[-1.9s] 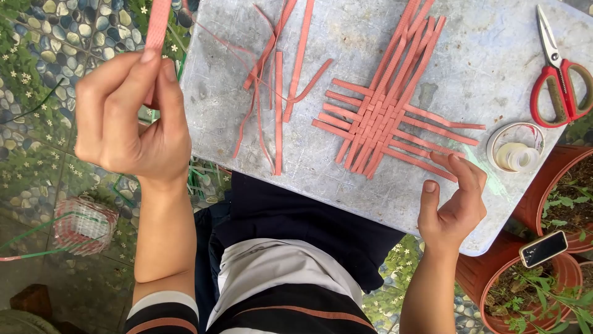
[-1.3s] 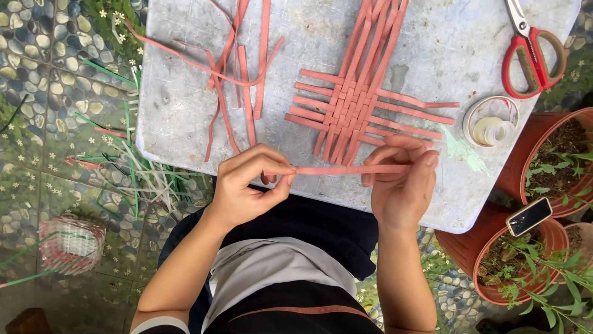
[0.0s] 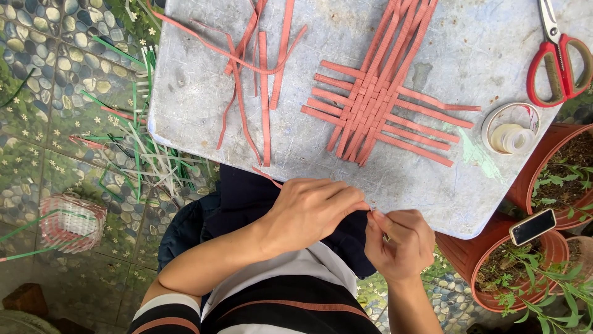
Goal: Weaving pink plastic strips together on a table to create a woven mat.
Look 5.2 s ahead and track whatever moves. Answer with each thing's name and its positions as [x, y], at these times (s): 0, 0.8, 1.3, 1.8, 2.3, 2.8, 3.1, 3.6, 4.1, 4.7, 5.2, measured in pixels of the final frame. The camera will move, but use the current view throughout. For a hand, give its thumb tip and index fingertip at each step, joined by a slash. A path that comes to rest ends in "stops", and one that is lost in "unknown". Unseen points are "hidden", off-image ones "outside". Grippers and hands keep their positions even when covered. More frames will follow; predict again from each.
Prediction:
short pink plastic strip: [315, 193] [396, 199] [415, 150] [415, 156] [415, 161] [412, 149] [411, 151] [378, 166] [381, 170] [401, 150] [426, 184]
left hand: [367, 201]/[349, 205] [383, 200]/[367, 195] [352, 130]/[350, 97] [351, 128]/[348, 97] [339, 121]/[355, 99] [343, 117]/[375, 68] [342, 120]/[375, 70] [335, 124]/[374, 71] [330, 126]/[379, 71] [339, 131]/[357, 113] [344, 134]/[364, 116]
right hand: [375, 214]/[380, 219] [380, 200]/[387, 206] [414, 135]/[401, 120] [416, 136]/[402, 118] [416, 138]/[403, 117] [414, 137]/[403, 113] [413, 138]/[403, 114] [352, 160]/[354, 127] [348, 164]/[349, 133] [397, 143]/[383, 114] [414, 180]/[409, 169]

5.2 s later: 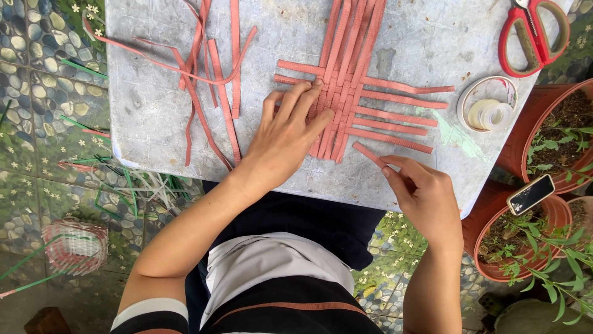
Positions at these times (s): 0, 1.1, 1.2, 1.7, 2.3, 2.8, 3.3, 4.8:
short pink plastic strip: [400, 176] [392, 169] [390, 169] [377, 172] [382, 169] [394, 179] [396, 184] [386, 176]
left hand: [311, 136]/[326, 116] [321, 143]/[339, 140] [321, 144]/[337, 141] [327, 156]/[338, 140] [324, 156]/[333, 142] [343, 160]/[333, 143] [342, 159]/[335, 141] [323, 159]/[337, 130]
right hand: [388, 174]/[381, 163] [370, 155]/[368, 155] [368, 154]/[365, 155] [356, 148]/[350, 152] [366, 150]/[358, 161] [373, 164]/[370, 166] [371, 169]/[367, 173] [358, 153]/[364, 163]

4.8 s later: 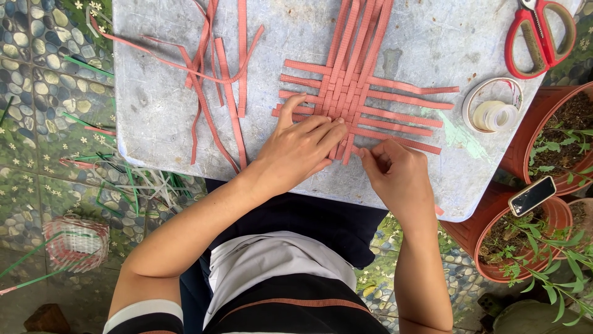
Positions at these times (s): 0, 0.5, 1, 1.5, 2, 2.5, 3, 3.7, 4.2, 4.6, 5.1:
short pink plastic strip: [392, 176] [390, 172] [389, 171] [392, 168] [391, 166] [386, 167] [376, 162] [373, 160] [367, 158] [362, 151] [352, 153]
left hand: [329, 159]/[344, 130] [337, 153]/[343, 128] [316, 156]/[345, 126] [325, 154]/[344, 132] [320, 158]/[344, 135] [318, 146]/[326, 144] [322, 148]/[325, 147] [311, 143]/[335, 140] [309, 149]/[335, 134] [311, 151]/[341, 127] [327, 158]/[337, 135]
right hand: [364, 153]/[370, 163] [360, 158]/[359, 163] [366, 161]/[365, 154] [368, 163]/[371, 159] [369, 162]/[371, 156] [367, 161]/[370, 157] [353, 156]/[359, 154] [361, 162]/[363, 157] [352, 154]/[358, 150] [371, 151]/[375, 157] [362, 149]/[365, 157]

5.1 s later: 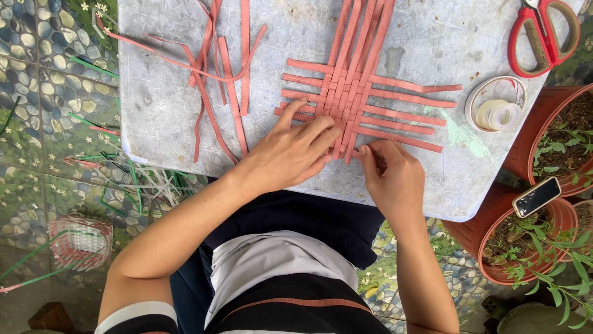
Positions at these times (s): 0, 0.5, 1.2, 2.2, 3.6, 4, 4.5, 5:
short pink plastic strip: [354, 152] [351, 149] [337, 144] [338, 143] [341, 137] stops
left hand: [329, 156]/[340, 133] [335, 145]/[343, 135] [334, 149]/[343, 136] [325, 143]/[341, 137] [324, 156]/[338, 142] [323, 160]/[341, 142] [335, 141]/[342, 132] [351, 157]/[352, 137]
right hand: [364, 148]/[367, 156] [377, 153]/[376, 160] [367, 146]/[366, 155] [366, 144]/[374, 144] [353, 140]/[355, 125] [351, 141]/[352, 127] [353, 142]/[367, 102] [352, 141]/[366, 100]

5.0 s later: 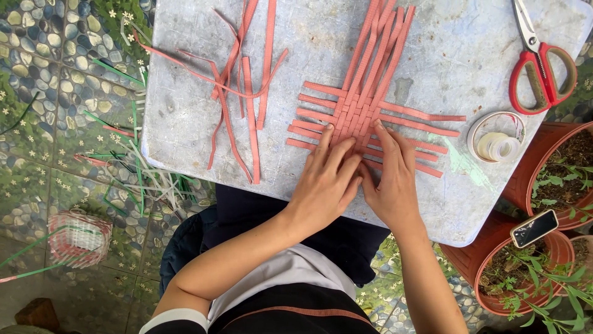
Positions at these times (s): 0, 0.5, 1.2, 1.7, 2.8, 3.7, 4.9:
long pink plastic strip: [211, 81] [211, 81] [211, 81] [211, 81] [389, 211] [450, 218] [398, 100]
left hand: [358, 177]/[360, 158] [348, 184]/[356, 157] [365, 162]/[371, 122] [323, 184]/[322, 142] [298, 185]/[298, 192] [347, 242]/[359, 251] [356, 183]/[364, 170]
right hand: [360, 162]/[375, 126] [355, 165]/[361, 135] [464, 209]/[466, 198] [363, 160]/[379, 139] [421, 204]/[398, 203] [547, 204]/[535, 202] [379, 120]/[378, 109]

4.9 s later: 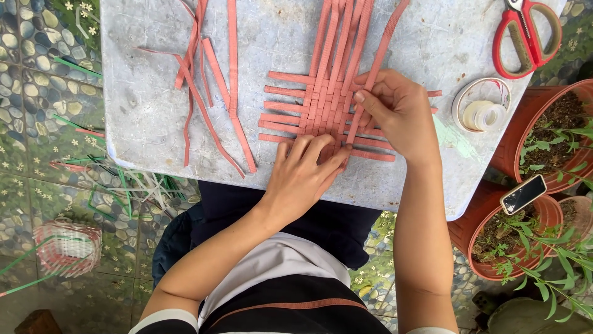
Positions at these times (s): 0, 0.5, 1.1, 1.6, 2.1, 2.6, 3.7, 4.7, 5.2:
long pink plastic strip: [374, 72] [373, 63] [371, 59] [378, 67] [384, 71] [391, 69] [392, 94] [407, 124] [392, 64]
right hand: [356, 96]/[354, 85] [375, 39]/[380, 29] [381, 25]/[378, 26] [394, 49]/[399, 23] [392, 62]/[385, 71] [393, 72]/[395, 66] [413, 75]/[399, 86] [425, 111]/[438, 64] [399, 83]/[430, 57]

